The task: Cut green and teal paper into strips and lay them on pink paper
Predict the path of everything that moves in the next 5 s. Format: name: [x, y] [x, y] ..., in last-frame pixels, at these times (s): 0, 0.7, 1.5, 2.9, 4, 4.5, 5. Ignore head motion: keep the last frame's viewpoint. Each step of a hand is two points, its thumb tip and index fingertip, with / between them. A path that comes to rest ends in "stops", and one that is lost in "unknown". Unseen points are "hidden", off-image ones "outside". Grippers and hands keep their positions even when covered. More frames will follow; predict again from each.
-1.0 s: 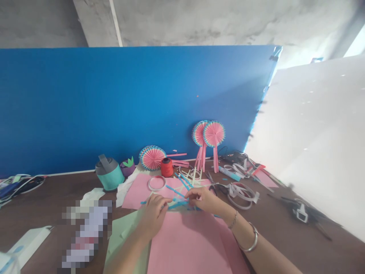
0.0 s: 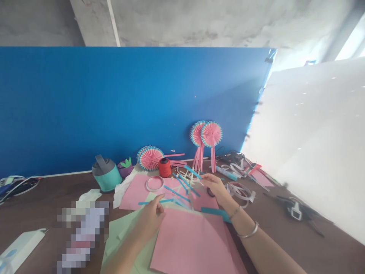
teal paper strip: [193, 172] [180, 188] [175, 205] [173, 211] stops
left hand: [161, 214]/[164, 196] [153, 209]/[159, 192] [162, 200]/[157, 209] [157, 209]/[155, 214] [156, 210]/[156, 215] [151, 206]/[155, 206] [179, 225]/[184, 213]
right hand: [201, 180]/[201, 180] [191, 192]/[191, 191] [192, 208]/[191, 207] [189, 207]/[196, 211] [191, 209]/[194, 214] stops

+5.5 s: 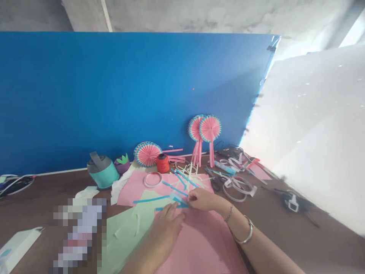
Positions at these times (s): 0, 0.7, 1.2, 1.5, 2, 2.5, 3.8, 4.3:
left hand: [175, 224]/[184, 214] [173, 225]/[183, 216] [174, 225]/[183, 215] [173, 225]/[183, 216] [172, 227]/[184, 214] [173, 225]/[184, 217] [177, 228]/[186, 224] [176, 228]/[187, 222]
right hand: [193, 204]/[196, 205] [190, 205]/[196, 203] [192, 205]/[199, 203] [192, 205]/[198, 203] [180, 201]/[184, 203] [192, 205]/[199, 203] [196, 206]/[197, 206] [195, 205]/[195, 208]

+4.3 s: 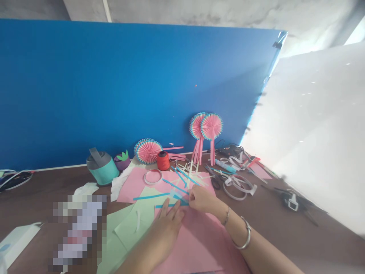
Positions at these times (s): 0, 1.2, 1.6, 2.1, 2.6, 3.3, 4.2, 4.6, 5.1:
pink paper sheet: [190, 240] [190, 240] [190, 240] [190, 240] [190, 240] [190, 240] [175, 237] stops
teal paper strip: [172, 205] [172, 205] [172, 205] [172, 205] [172, 205] [174, 205] [156, 210] stops
teal paper strip: [176, 186] [176, 186] [176, 186] [176, 186] [176, 186] [176, 186] [184, 186] [182, 186] [181, 193]
left hand: [175, 226]/[186, 220] [178, 226]/[190, 216] [178, 226]/[188, 220] [174, 226]/[186, 214] [172, 226]/[186, 214] [170, 228]/[186, 214] [161, 216]/[169, 218] [176, 225]/[186, 220] [174, 224]/[185, 217]
right hand: [195, 203]/[195, 206] [190, 200]/[196, 206] [191, 201]/[198, 202] [196, 203]/[198, 204] [196, 202]/[196, 206] [202, 186]/[200, 190] [197, 191]/[194, 189] [192, 183]/[192, 185] [187, 193]/[190, 195]

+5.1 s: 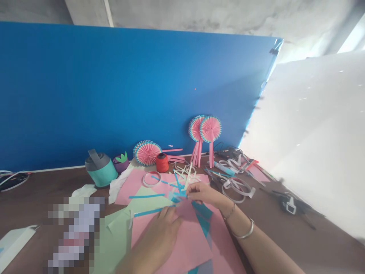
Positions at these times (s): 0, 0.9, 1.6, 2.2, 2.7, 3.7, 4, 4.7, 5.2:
teal paper strip: [180, 196] [178, 205] [178, 204] [179, 204] [180, 204] [181, 201] [181, 201] [181, 201] [183, 198]
wide teal paper piece: [201, 209] [201, 209] [201, 209] [201, 209] [201, 209] [201, 209] [201, 209] [198, 200] [197, 187]
right hand: [186, 196]/[188, 198] [189, 202]/[192, 204] [190, 201]/[191, 203] [188, 201]/[192, 204] [190, 201]/[194, 205] [188, 193]/[191, 198] [190, 190]/[201, 200] [189, 183]/[190, 190] [193, 186]/[196, 191]

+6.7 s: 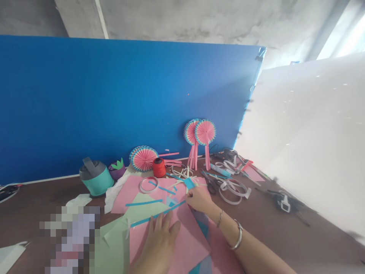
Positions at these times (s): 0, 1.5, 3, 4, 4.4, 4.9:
pink paper sheet: [170, 242] [171, 243] [176, 241] [187, 240] [189, 249] [189, 249]
teal paper strip: [149, 219] [152, 216] [164, 211] [169, 213] [165, 215] [165, 215]
teal paper strip: [179, 205] [181, 204] [193, 210] [197, 210] [194, 210] hidden
pale green paper strip: hidden hidden hidden [186, 161] [179, 168] [165, 205]
left hand: [167, 239]/[177, 223] [168, 243]/[178, 224] [177, 240]/[188, 225] [198, 260]/[197, 234] [172, 216]/[175, 207] [160, 197]/[159, 205]
right hand: [191, 201]/[190, 206] [196, 196]/[193, 198] [186, 192]/[180, 188] [186, 166]/[187, 172] [177, 174]/[188, 182] [171, 213]/[176, 219]

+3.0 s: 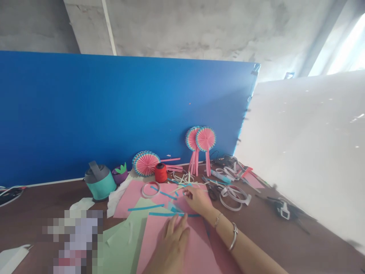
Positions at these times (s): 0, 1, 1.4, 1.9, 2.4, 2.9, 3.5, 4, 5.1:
pink paper sheet: [178, 246] [189, 245] [191, 250] stops
pale green paper strip: hidden [188, 167] [181, 173] [168, 209] [167, 221] stops
left hand: [179, 245]/[189, 231] [199, 266]/[198, 240] [174, 220]/[177, 211] [163, 201]/[161, 209] [155, 213]/[153, 222] [154, 217]/[151, 226] [153, 219]/[152, 228] [153, 220]/[153, 228] [151, 221]/[153, 228]
right hand: [187, 197]/[181, 193] [187, 171]/[188, 178] [179, 179]/[190, 187] [174, 217]/[178, 222] [184, 216]/[181, 221] [185, 218]/[178, 217] stops

